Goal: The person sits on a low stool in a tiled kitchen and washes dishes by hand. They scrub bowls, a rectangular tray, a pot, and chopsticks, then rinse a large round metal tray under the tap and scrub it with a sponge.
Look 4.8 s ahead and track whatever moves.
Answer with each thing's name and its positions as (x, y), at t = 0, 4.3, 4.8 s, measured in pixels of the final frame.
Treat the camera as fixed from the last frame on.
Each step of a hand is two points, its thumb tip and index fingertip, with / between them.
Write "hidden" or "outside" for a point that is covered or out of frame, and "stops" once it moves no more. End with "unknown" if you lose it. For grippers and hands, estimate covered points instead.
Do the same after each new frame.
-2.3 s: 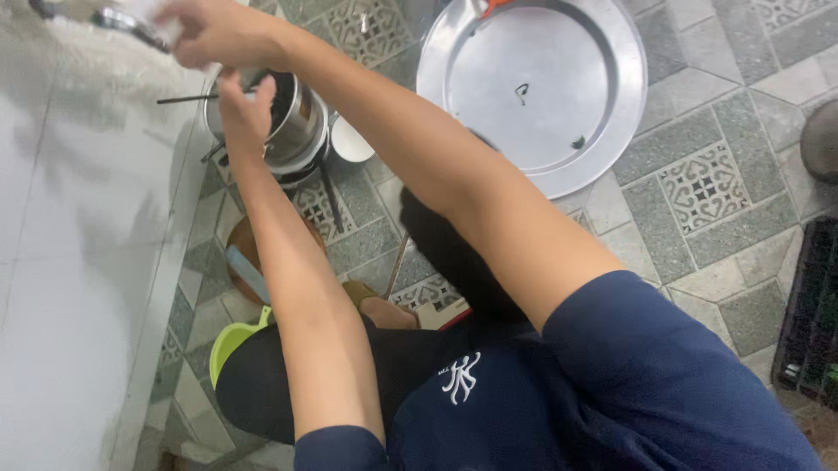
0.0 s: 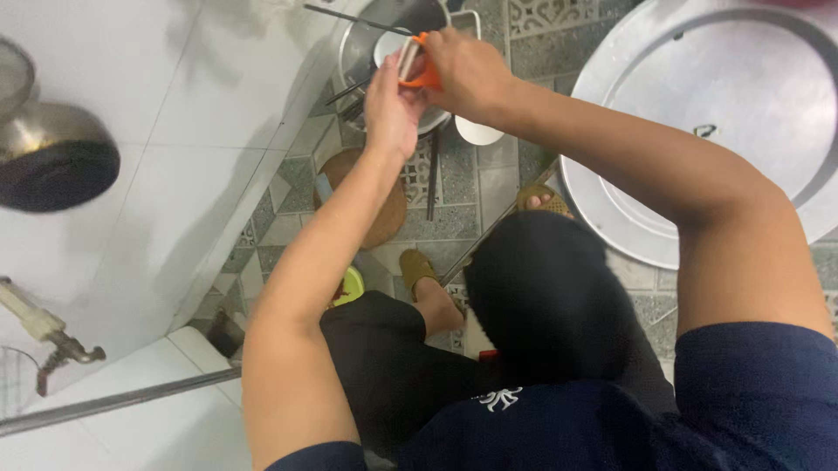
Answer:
large round metal tray: (707, 124) (707, 124) (741, 132)
left hand: (387, 61)/(406, 49) (701, 54)/outside (633, 70)/(642, 18)

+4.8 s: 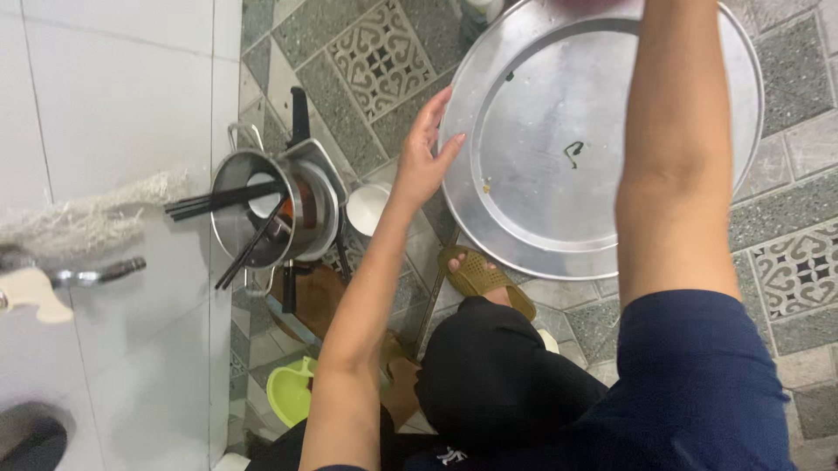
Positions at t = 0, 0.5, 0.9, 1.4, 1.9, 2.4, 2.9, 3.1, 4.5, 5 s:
round white plastic cutting board: hidden (483, 38) (322, 203) (248, 200) (246, 211) (248, 210) (239, 209) (236, 212) (251, 198) (233, 251)
large round metal tray: (600, 131) (574, 126) stops
left hand: (462, 139)/(446, 92) (324, 177)/(350, 139) (274, 270)/(286, 236) (243, 265)/(247, 233) (244, 273)/(247, 243) (247, 278)/(242, 250) (248, 269)/(239, 244) (247, 271)/(243, 244) (257, 260)/(252, 236) (239, 291)/(229, 266)

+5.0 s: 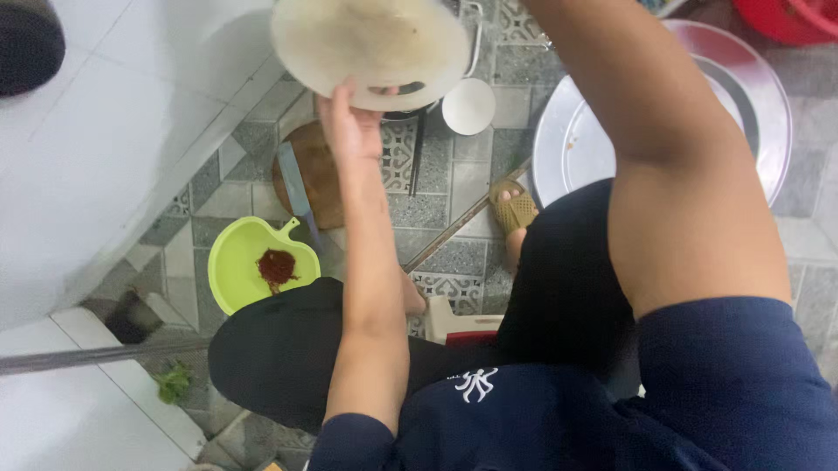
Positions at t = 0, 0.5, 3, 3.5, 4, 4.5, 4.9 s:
round white plastic cutting board: (371, 44) (391, 65) (731, 28) outside outside (807, 420) (773, 407)
red plastic basin: (790, 16) hidden hidden (837, 384) (777, 430) (784, 421) (784, 421)
white plastic colander: outside outside outside outside outside (762, 419) (754, 413)
left hand: (352, 83)/(343, 62) (351, 86)/(321, 47) (573, 69)/(581, 29) outside (782, 366)/(796, 332) (744, 369)/(757, 337) (723, 365)/(738, 337)

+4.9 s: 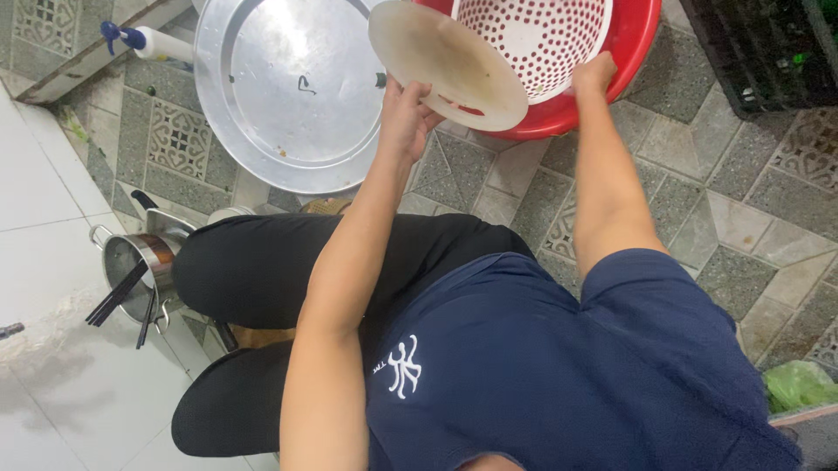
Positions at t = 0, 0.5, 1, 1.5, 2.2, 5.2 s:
round white plastic cutting board: (446, 65) (482, 43) (509, 31) (482, 26) stops
large round metal tray: (304, 79) (304, 79) (304, 79) (302, 68) (271, 70) (107, 270)
white plastic colander: (534, 37) outside stops
left hand: (426, 86)/(416, 56) (472, 61)/(452, 42) (387, 39)/(383, 42) (224, 100)/(243, 90) (134, 197)/(141, 184) (212, 299)/(206, 297)
right hand: (569, 57)/(584, 45) (513, 105)/(505, 61) (473, 99)/(465, 82) (370, 97)/(386, 102) (359, 117)/(353, 104) unknown

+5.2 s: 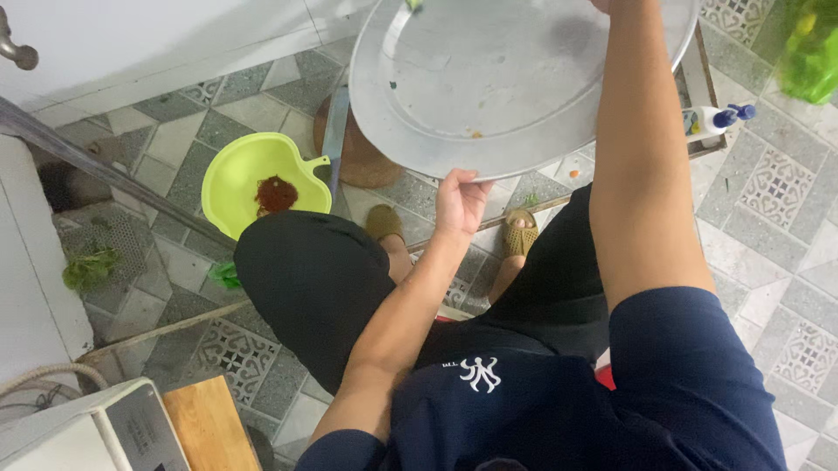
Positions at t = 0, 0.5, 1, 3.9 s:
large round metal tray: (517, 52) (550, 66) (541, 66) (570, 72)
left hand: (470, 173)/(470, 163) (476, 180)/(477, 167) (446, 152)/(453, 135) (505, 94)/(507, 77)

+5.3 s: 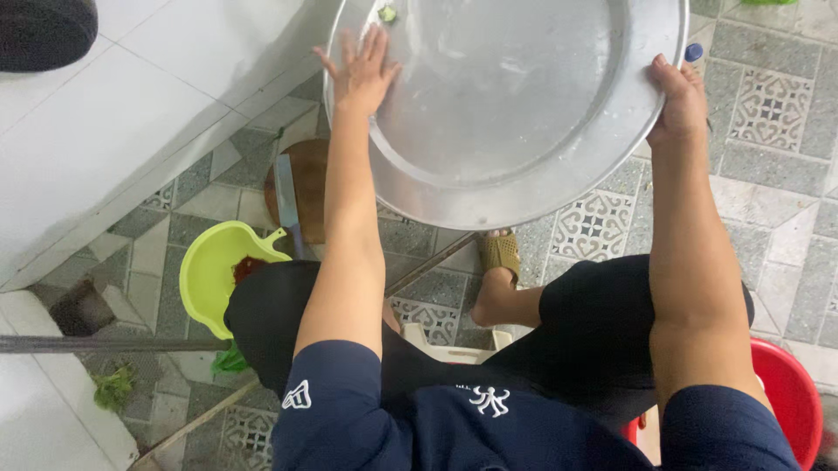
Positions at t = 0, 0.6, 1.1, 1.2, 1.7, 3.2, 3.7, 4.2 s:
large round metal tray: (504, 72) (448, 89) (433, 101) (430, 101) (417, 96) (402, 108) (407, 109) (412, 111)
left hand: (404, 59)/(385, 23) (397, 76)/(379, 44) (320, 74)/(263, 67) (327, 67)/(267, 47) (531, 78)/(520, 31) (435, 130)/(393, 87) (432, 141)/(384, 96) (442, 134)/(387, 94)
right hand: (656, 57)/(650, 51) (580, 63)/(573, 64) (563, 55)/(551, 56) (561, 52)/(549, 55) (543, 50)/(533, 55) (445, 57)/(458, 19) (317, 30)/outside unknown

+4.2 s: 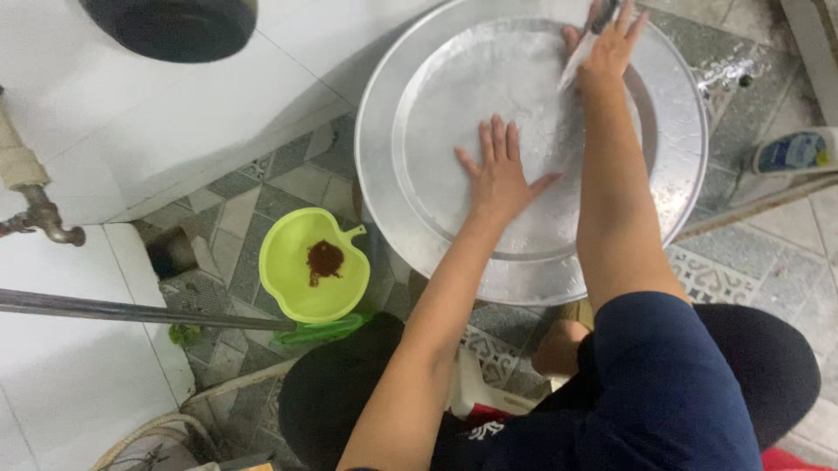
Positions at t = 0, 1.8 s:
left hand: (558, 178)/(507, 123) (440, 177)/(394, 142)

